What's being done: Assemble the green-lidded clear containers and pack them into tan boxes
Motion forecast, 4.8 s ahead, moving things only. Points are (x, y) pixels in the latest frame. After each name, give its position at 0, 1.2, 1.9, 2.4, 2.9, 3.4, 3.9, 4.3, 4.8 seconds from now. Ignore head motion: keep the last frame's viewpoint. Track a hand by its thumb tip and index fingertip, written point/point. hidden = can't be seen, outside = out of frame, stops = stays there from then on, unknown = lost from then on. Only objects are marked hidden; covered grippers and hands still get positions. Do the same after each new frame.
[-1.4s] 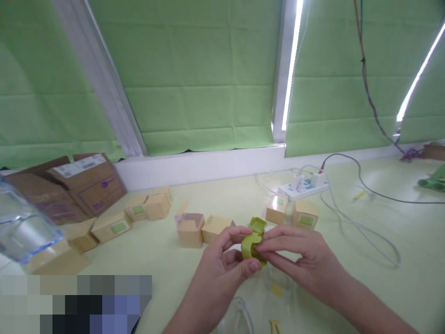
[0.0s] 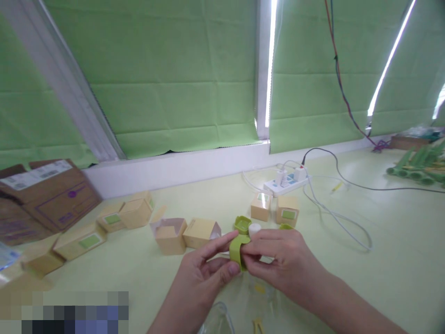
green lid: (238, 250) (243, 260) (244, 260) (245, 262) (215, 236) (218, 237) (220, 243) (222, 246) (223, 246)
white plastic insert: hidden hidden hidden hidden (233, 267) (237, 257) (238, 238) (235, 239) (238, 241)
yellow loop strap: hidden (230, 253) (228, 252) (229, 258) (215, 239) (217, 238) (215, 242) (213, 244) (211, 248)
left hand: (244, 263)/(240, 233) (237, 255)/(233, 257) (224, 249)/(226, 263) (246, 285)/(246, 247) (224, 248)/(211, 227) (226, 250)/(213, 229) (231, 257)/(218, 231) (231, 260)/(218, 233) (231, 260)/(220, 235)
right hand: (244, 251)/(246, 269) (246, 247)/(236, 244) (250, 249)/(239, 248) (249, 249)/(237, 252) (240, 271)/(228, 259) (243, 265)/(231, 255) (246, 250)/(236, 230) (245, 253)/(232, 235) (241, 251)/(237, 234)

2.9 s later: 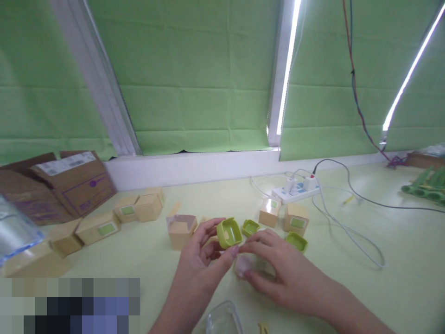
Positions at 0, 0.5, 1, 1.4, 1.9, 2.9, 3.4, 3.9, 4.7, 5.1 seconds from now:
green lid: (229, 234) (231, 235) (233, 240) (234, 243) (236, 244) (235, 251) (235, 253) (238, 255) (236, 250) (233, 246)
white plastic insert: (243, 266) (246, 257) (251, 237) (248, 238) (251, 240) (247, 245) (247, 249) (245, 255) (245, 251) (245, 251)
yellow loop strap: (228, 236) (230, 236) (228, 239) (226, 241) (224, 244) hidden hidden hidden hidden hidden
left hand: (237, 245)/(225, 225) (239, 248)/(226, 226) (244, 255)/(231, 229) (242, 258)/(231, 231) (243, 258)/(234, 232) (247, 267)/(246, 231) (238, 244)/(247, 234) (234, 248)/(245, 236) (235, 244)/(242, 239) (235, 245)/(240, 240)
right hand: (250, 271)/(239, 258) (252, 265)/(241, 254) (259, 249)/(251, 229) (258, 252)/(247, 233) (254, 250)/(251, 233) (248, 255)/(243, 238) (248, 262)/(243, 244) (247, 265)/(238, 248) (249, 258)/(241, 246) (245, 261)/(240, 246)

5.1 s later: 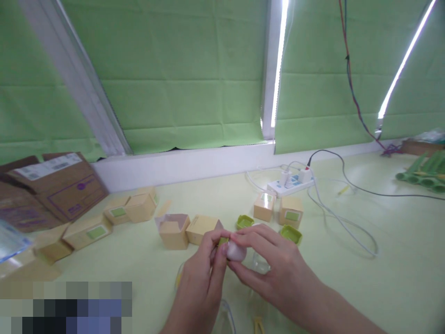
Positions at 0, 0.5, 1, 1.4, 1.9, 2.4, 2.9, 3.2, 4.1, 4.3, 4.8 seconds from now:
green lid: (224, 245) (227, 243) (226, 255) (229, 245) (220, 244) (217, 236) (244, 258) (235, 249) (242, 262) (240, 257) (240, 248)
white plastic insert: (236, 250) (236, 250) (235, 251) (240, 239) (231, 235) (229, 232) (256, 257) (247, 247) (256, 253) hidden hidden
clear container: (261, 266) (261, 266) (261, 266) (261, 266) (261, 266) (252, 258) (262, 266) (262, 246) (259, 256) (257, 252) (242, 261)
yellow loop strap: hidden hidden hidden hidden (210, 250) (205, 239) (229, 255) (222, 248) hidden hidden (238, 234)
left hand: (225, 245)/(231, 239) (224, 242)/(228, 238) (227, 241)/(233, 248) (242, 258)/(236, 230) (232, 253)/(227, 228) (227, 245)/(217, 222) (246, 277)/(243, 240) (241, 268)/(238, 237) (237, 268)/(248, 243) (249, 278)/(249, 235) (239, 264)/(233, 246)
right hand: (235, 260)/(229, 246) (234, 260)/(228, 246) (235, 262)/(227, 245) (240, 248)/(234, 229) (253, 236)/(250, 239) (248, 265)/(236, 236) (244, 298)/(237, 219) (245, 271)/(249, 213) (235, 278)/(231, 233) (236, 270)/(233, 232) (240, 261)/(235, 240)

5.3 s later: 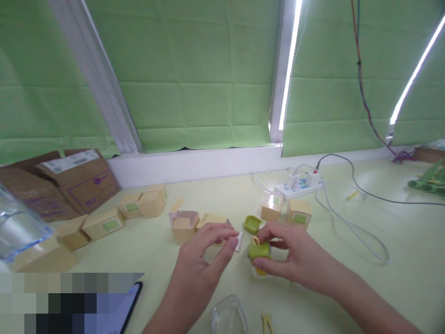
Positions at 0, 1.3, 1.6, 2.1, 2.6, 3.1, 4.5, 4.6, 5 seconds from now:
green lid: (259, 250) (266, 258) (266, 258) (266, 258) (266, 258) (266, 258) hidden hidden hidden
green lid: (302, 233) (302, 233) (300, 227) (260, 248) (215, 240) (215, 234) (251, 250) stops
yellow loop strap: (255, 241) (267, 252) (267, 252) (267, 252) (267, 252) hidden hidden hidden hidden
yellow loop strap: (267, 325) (267, 325) (267, 325) (267, 325) (267, 325) (265, 308) hidden hidden hidden
right hand: (255, 261)/(257, 251) (274, 233)/(276, 240) (290, 232)/(294, 236) (266, 244)/(264, 244) outside/(265, 328) (264, 313)/(261, 319) (256, 248)/(250, 250) stops

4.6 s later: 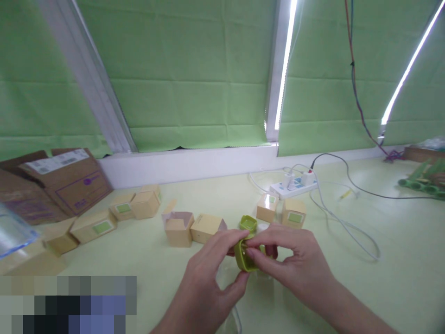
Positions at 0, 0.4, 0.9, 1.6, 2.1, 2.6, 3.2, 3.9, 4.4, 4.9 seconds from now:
green lid: (245, 254) (245, 252) (244, 251) (243, 253) (249, 256) (247, 248) (256, 252) (256, 257) (245, 259) (242, 254)
yellow loop strap: hidden hidden hidden hidden hidden hidden (259, 249) (239, 256) (231, 249) (234, 252)
left hand: (237, 267)/(251, 237) (237, 262)/(251, 237) (237, 263)/(249, 235) (236, 263)/(250, 236) (240, 269)/(251, 238) (246, 263)/(251, 232) (251, 262)/(250, 237) (239, 255)/(235, 268) (229, 245)/(225, 259) (230, 249)/(228, 265)
right hand: (252, 248)/(246, 252) (250, 249)/(244, 254) (251, 249)/(244, 251) (247, 255)/(243, 260) (253, 256)/(250, 266) (251, 252)/(242, 252) (259, 240)/(256, 253) (260, 242)/(252, 248) (257, 246)/(249, 248) (261, 237)/(249, 235)

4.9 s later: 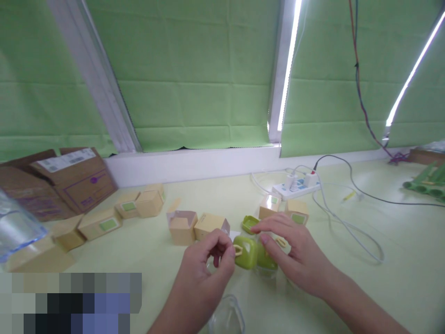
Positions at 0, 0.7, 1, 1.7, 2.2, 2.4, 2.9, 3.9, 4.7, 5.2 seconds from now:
green lid: (245, 252) (219, 243) (221, 242) (235, 242) (238, 246) (238, 243) (239, 245) (241, 251) (238, 247) (244, 251)
white plastic insert: hidden (295, 280) (294, 274) (264, 236) (252, 240) (252, 238) (252, 243) (252, 246) (248, 250) (253, 243)
yellow loop strap: (237, 250) hidden hidden hidden hidden (227, 245) (227, 245) hidden hidden hidden
left hand: (233, 247)/(232, 263) (213, 225)/(216, 231) (215, 227)/(219, 227) (234, 237)/(240, 225) (242, 248)/(240, 230) (241, 249)/(237, 230) (245, 250)/(238, 231) (247, 244)/(247, 232) (239, 247)/(251, 232) (237, 241)/(246, 225)
right hand: (264, 237)/(252, 235) (264, 248)/(265, 240) (289, 282)/(296, 263) (265, 250)/(257, 226) (255, 251)/(253, 232) (255, 247)/(252, 229) (255, 249)/(252, 233) (247, 258)/(246, 241) (246, 257)/(238, 243) (250, 252)/(245, 231)

